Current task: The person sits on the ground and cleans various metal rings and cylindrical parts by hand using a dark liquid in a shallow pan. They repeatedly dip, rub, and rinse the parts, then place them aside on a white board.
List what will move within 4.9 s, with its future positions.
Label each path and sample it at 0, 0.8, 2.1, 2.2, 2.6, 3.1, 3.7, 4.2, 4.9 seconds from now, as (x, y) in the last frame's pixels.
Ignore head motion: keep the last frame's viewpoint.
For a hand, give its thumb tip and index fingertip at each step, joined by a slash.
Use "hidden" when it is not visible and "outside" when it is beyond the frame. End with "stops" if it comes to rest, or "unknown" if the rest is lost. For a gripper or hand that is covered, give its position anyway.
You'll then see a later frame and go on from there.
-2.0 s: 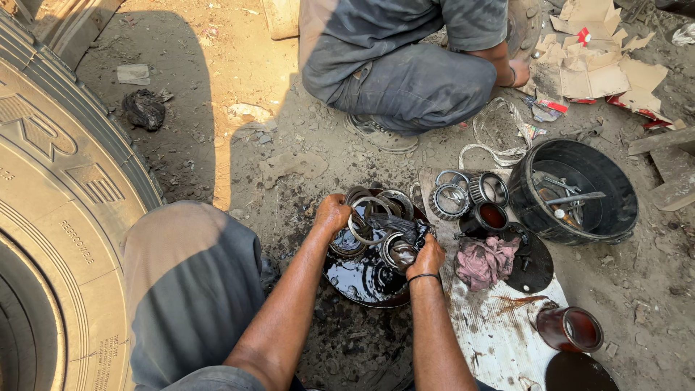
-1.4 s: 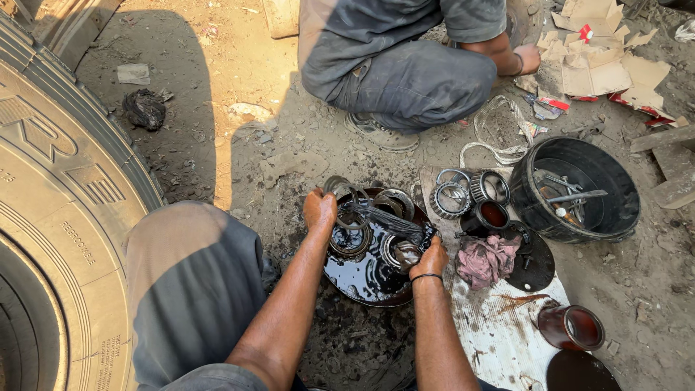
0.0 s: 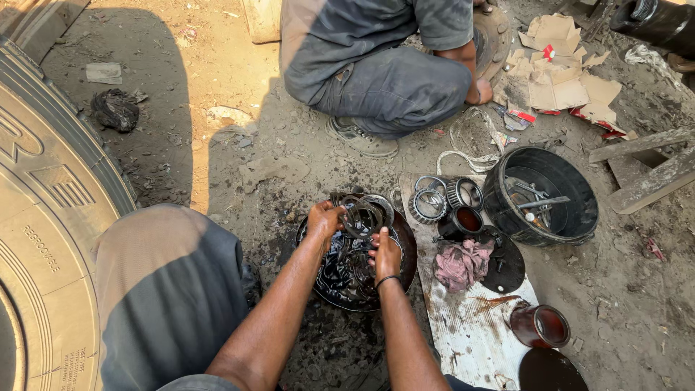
bunch of thin metal rings: (359, 217) (368, 223) (371, 222) (372, 222) (374, 222) (371, 231) (371, 233) (367, 240) (356, 242)
left hand: (343, 208)/(341, 213) (354, 215)/(350, 220) (349, 212)/(352, 213) (348, 211)/(349, 213) (347, 213)/(349, 214) (354, 224)/(353, 225) (355, 228)/(353, 232) (372, 232)/(374, 237) (340, 229)/(348, 234)
right hand: (382, 230)/(373, 239) (391, 231)/(388, 231) (408, 228)/(404, 224) (413, 229)/(409, 224) (414, 229)/(410, 225) (400, 234)/(394, 232) (395, 234)/(387, 233) (374, 246)/(372, 241) (372, 237)/(371, 239)

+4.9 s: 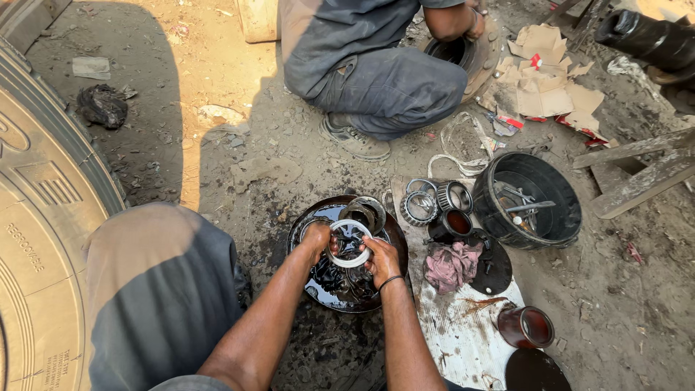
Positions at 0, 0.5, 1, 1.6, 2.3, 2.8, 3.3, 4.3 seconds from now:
bunch of thin metal rings: (349, 242) (356, 241) (351, 238) (364, 228) (365, 227) (367, 219) stops
left hand: (333, 228)/(340, 233) (354, 225)/(355, 241) (351, 229)/(347, 232) (349, 221)/(349, 222) (351, 219)/(347, 223) (354, 221)/(356, 218) (353, 219)/(353, 214) (351, 216)/(350, 207)
right hand: (365, 238)/(364, 239) (358, 239)/(358, 238) (355, 241)/(358, 237) (378, 240)/(378, 243) (380, 240)/(380, 239) (385, 233)/(387, 230) (386, 233)/(388, 227) (391, 230)/(391, 227)

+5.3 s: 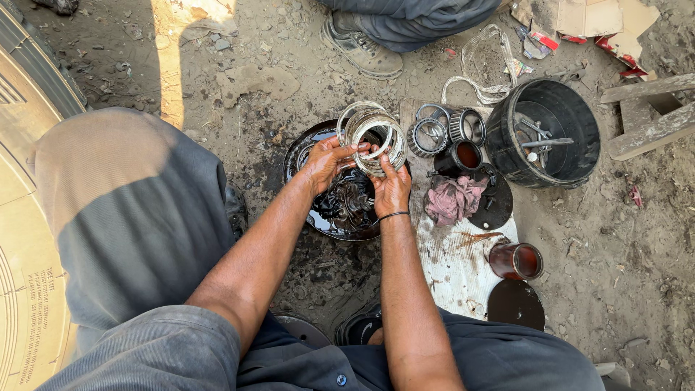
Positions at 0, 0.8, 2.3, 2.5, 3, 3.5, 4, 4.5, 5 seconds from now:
bunch of thin metal rings: (371, 138) (366, 136) (361, 133) (360, 133) (359, 136) (348, 135) (343, 139) stops
left hand: (356, 146)/(359, 138) (351, 141)/(354, 133) (346, 140)/(348, 126) (345, 140)/(348, 128) (347, 140)/(350, 129) (335, 139)/(337, 133) (328, 146)/(331, 139) stops
right hand: (384, 157)/(385, 147) (390, 158)/(387, 156) (339, 219)/(350, 193) (331, 227)/(335, 207) (323, 217)/(329, 208) (337, 203)/(347, 190) (324, 233)/(334, 219) (326, 224)/(336, 206) (327, 232)/(333, 211)

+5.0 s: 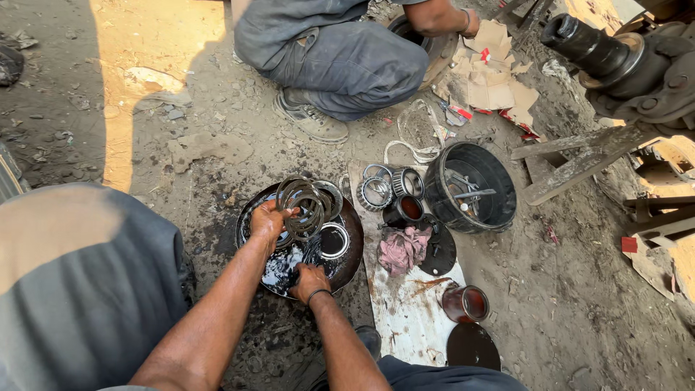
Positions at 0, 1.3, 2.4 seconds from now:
bunch of thin metal rings: (301, 206) (291, 205) (328, 200)
dark oil-soaked rag: (306, 262) (323, 248) (338, 209)
left hand: (291, 212)/(294, 206) (284, 212)/(286, 203) (312, 218)/(315, 213)
right hand: (292, 293)/(296, 271) (319, 236)/(319, 230) (334, 215)/(340, 204)

